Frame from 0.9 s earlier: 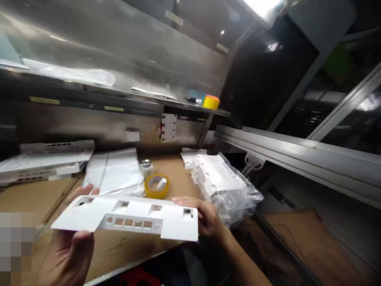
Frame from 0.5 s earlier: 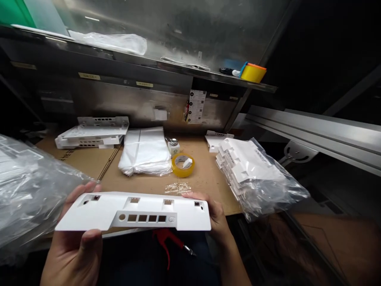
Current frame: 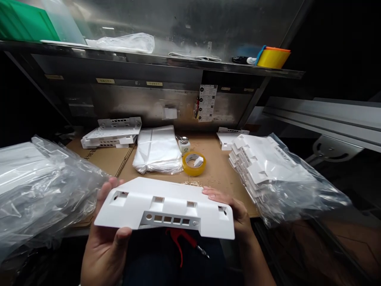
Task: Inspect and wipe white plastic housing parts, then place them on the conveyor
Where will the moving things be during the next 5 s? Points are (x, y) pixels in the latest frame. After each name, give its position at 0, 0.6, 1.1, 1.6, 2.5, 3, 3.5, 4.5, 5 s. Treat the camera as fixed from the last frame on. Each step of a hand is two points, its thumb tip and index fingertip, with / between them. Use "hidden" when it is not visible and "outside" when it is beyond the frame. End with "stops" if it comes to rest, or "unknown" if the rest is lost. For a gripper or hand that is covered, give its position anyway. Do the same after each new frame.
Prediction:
white plastic router housing: (166, 207) (173, 211) (164, 199) (165, 204) (141, 202) (127, 192) (143, 196) stops
small white wiping pad: (198, 161) (198, 161) hidden hidden (193, 160) (196, 150) (201, 164) (171, 193) (204, 162)
left hand: (127, 219)/(106, 186) (122, 194)/(145, 190) (94, 218)/(128, 206) (118, 200)/(135, 207) (127, 216)/(131, 210) (110, 223)/(128, 211) (117, 230)/(138, 219) (135, 213)/(137, 205) (133, 216)/(136, 209)
right hand: (215, 212)/(211, 199) (217, 211)/(209, 201) (218, 215)/(210, 201) (217, 215)/(208, 201) (195, 165)/(193, 162) (191, 149)/(190, 151) (199, 162)/(193, 170) (168, 200)/(166, 186) (199, 162)/(202, 156)

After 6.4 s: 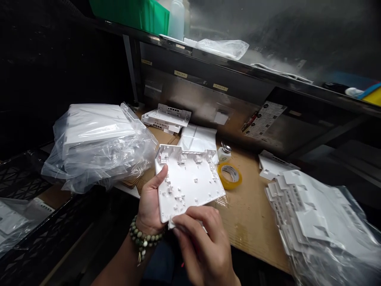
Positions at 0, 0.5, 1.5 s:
white plastic router housing: (189, 182) (174, 183) hidden
small white wiping pad: (174, 223) (252, 202) (245, 180)
left hand: (170, 164)/(187, 155) (142, 161)/(166, 165) unknown
right hand: (183, 226)/(173, 221) (251, 206)/(251, 199) (245, 180)/(241, 174)

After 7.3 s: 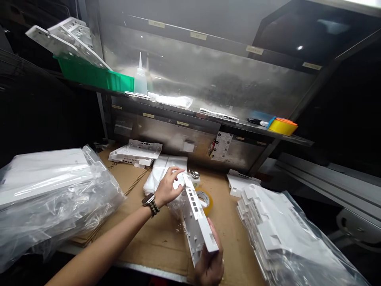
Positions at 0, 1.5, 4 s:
white plastic router housing: (196, 221) (201, 239) hidden
left hand: (183, 185)/(184, 172) (172, 192)/(181, 193) unknown
right hand: (209, 247)/(212, 228) (223, 255)/(220, 240) outside

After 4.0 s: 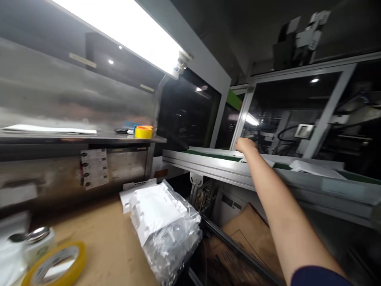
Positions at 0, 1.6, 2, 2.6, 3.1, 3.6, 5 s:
white plastic router housing: (253, 158) hidden hidden hidden hidden outside outside
right hand: (232, 142)/(235, 142) outside outside outside outside outside outside

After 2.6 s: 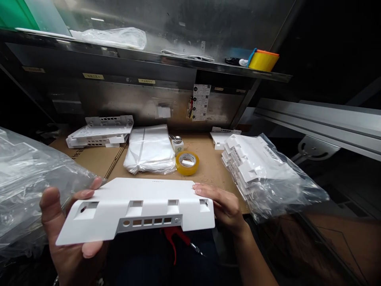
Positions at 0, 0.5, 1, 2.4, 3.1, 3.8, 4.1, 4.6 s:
white plastic router housing: (140, 208) (155, 206) (168, 203) (158, 194) (154, 207) (153, 205) (139, 207) (121, 207)
left hand: (115, 236)/(55, 189) (97, 245)/(65, 186) (103, 234)/(96, 179) (87, 212)/(115, 195) (129, 216)/(131, 210) (124, 219)/(129, 216) (110, 224)/(113, 220) (89, 224)/(91, 222)
right hand: (208, 201)/(198, 192) (208, 200)/(202, 188) (212, 204)/(212, 187) (207, 211)/(207, 192) (202, 203)/(198, 195) (194, 201)/(190, 188) (184, 195)/(180, 185) (186, 173)/(179, 168)

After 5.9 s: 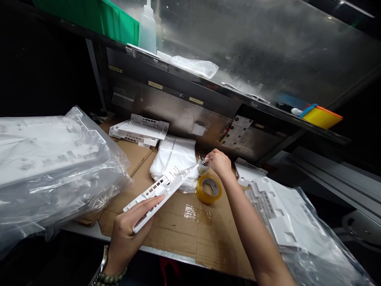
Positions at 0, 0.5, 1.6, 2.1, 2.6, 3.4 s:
white plastic router housing: (161, 193) (163, 191) (173, 211) (179, 222) (191, 212) (172, 207)
small white wiping pad: (205, 160) (206, 159) (177, 234) (261, 198) (219, 246) (155, 273)
left hand: (154, 212)/(163, 199) (155, 209)/(160, 200) (163, 236)/(178, 228) (165, 242)/(173, 236) (144, 196)/(161, 180) (165, 215)/(142, 178)
right hand: (209, 158)/(206, 160) (211, 157)/(208, 158) (188, 235)/(186, 228) (255, 196)/(254, 193) (222, 251)/(222, 240) (165, 277)/(161, 272)

